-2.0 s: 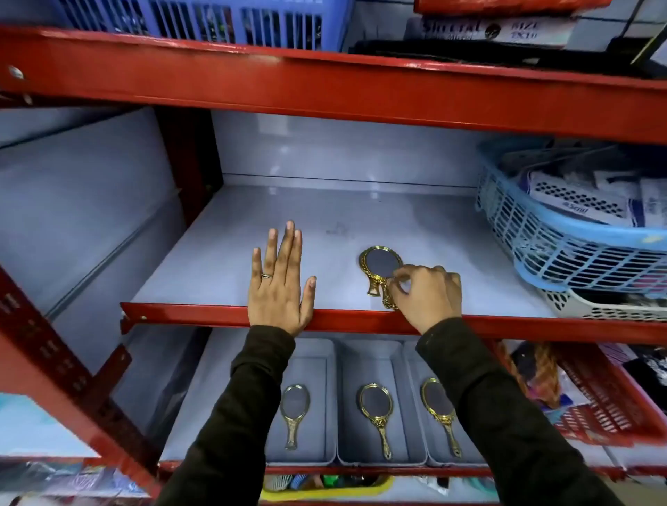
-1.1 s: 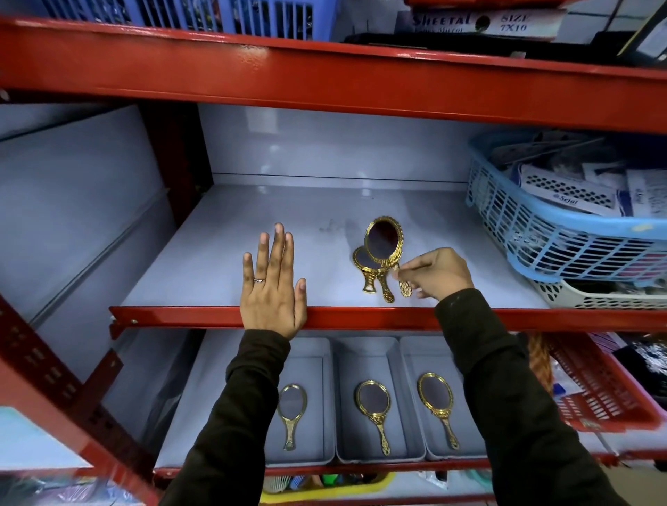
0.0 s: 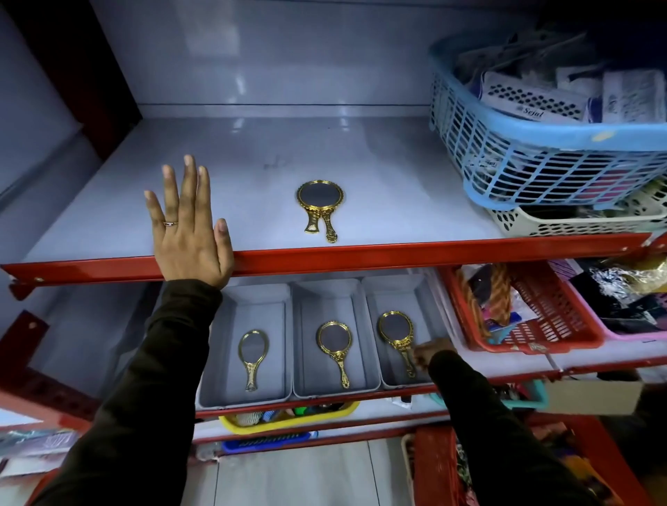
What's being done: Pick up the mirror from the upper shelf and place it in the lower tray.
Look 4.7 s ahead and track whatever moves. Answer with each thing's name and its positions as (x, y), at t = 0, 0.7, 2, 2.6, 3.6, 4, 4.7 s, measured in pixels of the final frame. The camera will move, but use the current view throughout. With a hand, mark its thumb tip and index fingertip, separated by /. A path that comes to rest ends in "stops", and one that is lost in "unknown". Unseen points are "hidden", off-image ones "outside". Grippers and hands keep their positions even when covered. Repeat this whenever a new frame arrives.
round gold hand mirror: (322, 202) (322, 202) (315, 199) (328, 313) (337, 342) stops
right hand: (411, 359)/(417, 363) (420, 341)/(419, 341) (330, 226)/(342, 225) (359, 364)/(353, 360) (349, 358)/(353, 362) (299, 232)/(303, 232) (308, 223)/(330, 219)

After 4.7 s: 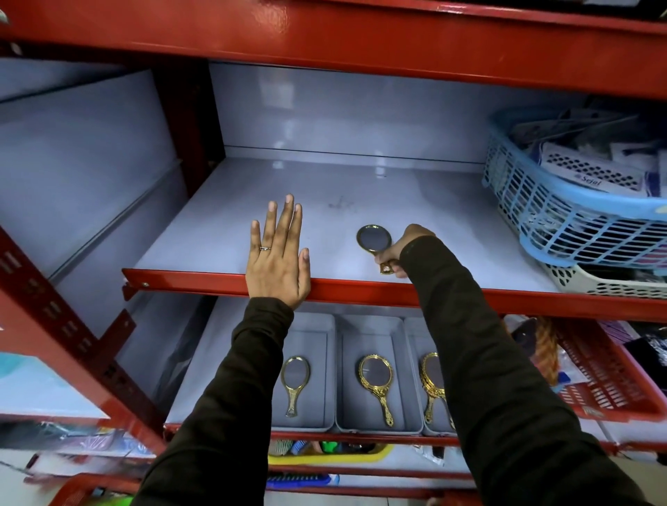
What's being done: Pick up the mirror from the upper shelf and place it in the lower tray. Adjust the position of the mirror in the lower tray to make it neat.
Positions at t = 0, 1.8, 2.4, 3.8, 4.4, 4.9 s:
small gold hand mirror: (376, 244) (299, 376) stops
left hand: (302, 245)/(290, 204) (302, 246)/(290, 206) (316, 278)/(303, 233) (434, 367)/(428, 380) (438, 374)/(438, 383) (430, 371)/(426, 380)
right hand: (371, 260)/(391, 258) (312, 384)/(313, 385) (384, 347)/(386, 333) (473, 368)/(455, 383) (470, 371)/(449, 385) (475, 368)/(453, 386)

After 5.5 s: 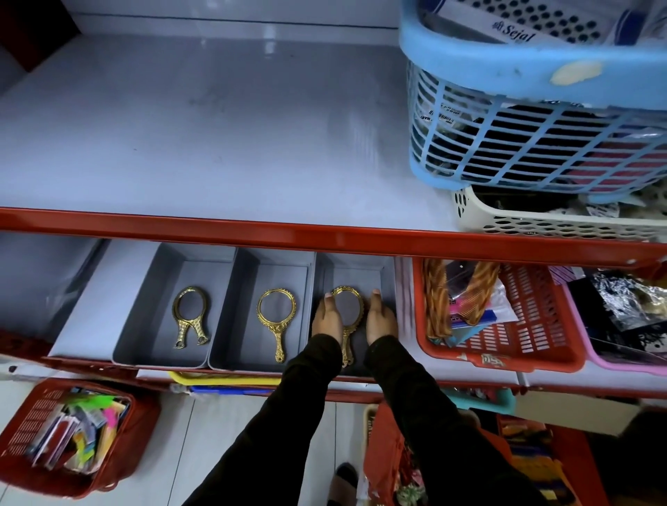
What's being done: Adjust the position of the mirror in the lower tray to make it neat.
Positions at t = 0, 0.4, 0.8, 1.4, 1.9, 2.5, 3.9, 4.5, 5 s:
small gold hand mirror: (193, 312) (193, 312) (193, 312) (193, 312) (193, 312) (193, 312) (179, 310) (179, 304) (177, 304)
left hand: (328, 293)/(331, 298) (261, 279)/(274, 275) (226, 294)/(240, 304) (249, 289)/(267, 303) (244, 289)/(262, 300) (200, 278)/(218, 278) (156, 290)/(180, 301) (158, 284)/(180, 296) (155, 287)/(176, 298)
right hand: (379, 292)/(367, 306) (333, 273)/(320, 284) (285, 283)/(288, 298) (287, 295)/(286, 308) (283, 291)/(285, 304) (261, 276)/(258, 286) (193, 287)/(200, 304) (192, 283)/(202, 300) (188, 281)/(197, 298)

